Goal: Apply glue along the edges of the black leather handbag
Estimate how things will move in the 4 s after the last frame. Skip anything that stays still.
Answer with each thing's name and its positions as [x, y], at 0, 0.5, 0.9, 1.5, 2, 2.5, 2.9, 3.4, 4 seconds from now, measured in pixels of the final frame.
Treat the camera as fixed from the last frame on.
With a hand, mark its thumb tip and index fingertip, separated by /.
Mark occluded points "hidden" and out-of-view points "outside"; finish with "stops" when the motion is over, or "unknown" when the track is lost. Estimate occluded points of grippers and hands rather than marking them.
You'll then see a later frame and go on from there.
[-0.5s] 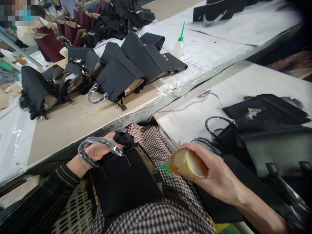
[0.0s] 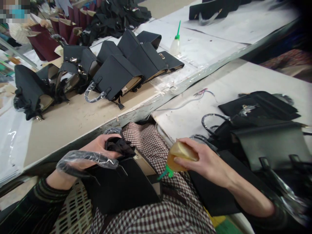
amber glue bottle with green nozzle: [181, 157] [176, 155] [173, 153] [174, 158] [173, 166] [175, 165] [178, 172] [182, 180] [181, 176]
black leather handbag: [122, 182] [124, 165] [120, 169] [120, 176] [118, 181] stops
left hand: [124, 154]/[124, 148] [115, 167]/[119, 163] [116, 178]/[120, 174] [118, 187]/[124, 187] [116, 200]/[126, 200] [119, 199]/[126, 199] [117, 198]/[125, 197] [119, 200]/[124, 197] [120, 199]/[124, 198]

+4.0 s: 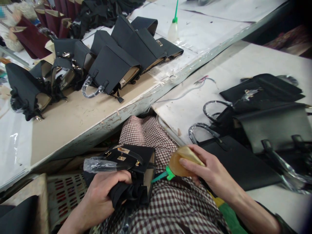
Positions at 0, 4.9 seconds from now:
black leather handbag: [261, 90] [139, 144]

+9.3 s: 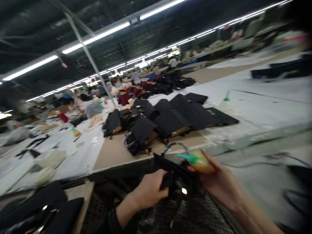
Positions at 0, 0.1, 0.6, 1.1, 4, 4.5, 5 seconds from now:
amber glue bottle with green nozzle: hidden [203, 163] [239, 203] [241, 229] [240, 230] outside outside
black leather handbag: [175, 182] [178, 182] [182, 218] [188, 224] [171, 220] [172, 222] [173, 224]
left hand: [169, 191]/[172, 178] [164, 188]/[168, 183] outside/[174, 233] outside [165, 180]/[173, 193] unknown

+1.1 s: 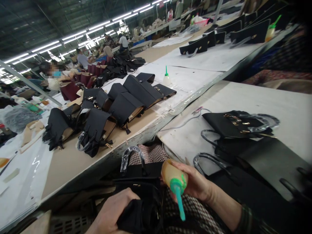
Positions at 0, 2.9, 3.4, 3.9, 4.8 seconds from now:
amber glue bottle with green nozzle: [174, 176] [162, 191] [174, 187] [179, 187] [178, 166]
black leather handbag: [139, 200] [118, 213] [122, 211] [126, 210] [133, 194]
left hand: [140, 216]/[136, 216] [107, 177]/[124, 181] unknown
right hand: [171, 164]/[162, 170] [157, 204]/[162, 169] [170, 195]/[172, 163] [176, 204]/[180, 165] [174, 169]/[176, 153]

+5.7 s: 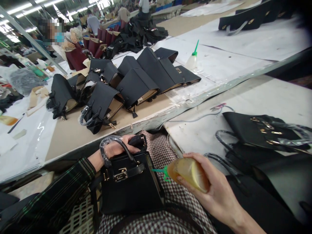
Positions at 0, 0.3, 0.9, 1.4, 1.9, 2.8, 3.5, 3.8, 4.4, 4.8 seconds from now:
amber glue bottle with green nozzle: [188, 173] [190, 174] [187, 170] [194, 178] [191, 177] [196, 193] [194, 198] [194, 190] [196, 182] [193, 185]
black leather handbag: [130, 182] [130, 182] [130, 183] [130, 184] [130, 184] [131, 186] [131, 188] [131, 188] [137, 201] [135, 204]
left hand: [140, 153]/[143, 144] [140, 153]/[144, 144] [140, 154]/[143, 144] [142, 155]/[145, 145] [141, 155]/[144, 145] [142, 155]/[146, 145] [142, 154]/[146, 147] [142, 164]/[142, 152] [128, 208]/[133, 202] [126, 213]/[132, 208]
right hand: [179, 175]/[184, 157] [183, 176]/[188, 158] [179, 172]/[188, 155] [186, 178]/[191, 161] [183, 179]/[189, 161] [188, 196]/[190, 176] [191, 200]/[186, 180] [186, 191]/[187, 176] [190, 182]/[193, 170] [188, 183]/[189, 172]

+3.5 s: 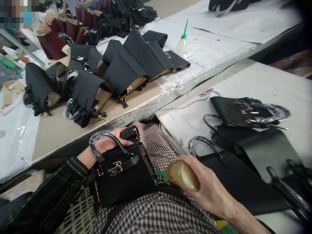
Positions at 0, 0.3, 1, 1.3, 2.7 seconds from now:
amber glue bottle with green nozzle: [182, 175] [182, 169] [184, 162] [182, 164] [181, 171]
black leather handbag: [124, 174] [123, 174] [129, 185] [127, 187] [126, 195]
left hand: [134, 142]/[137, 135] [132, 150]/[133, 140] [121, 192]/[125, 186] [119, 196]/[124, 191] [125, 210]/[121, 216]
right hand: [179, 178]/[175, 161] [175, 170]/[176, 157] [178, 162]/[182, 151] [177, 163]/[178, 154] [176, 165]/[176, 164]

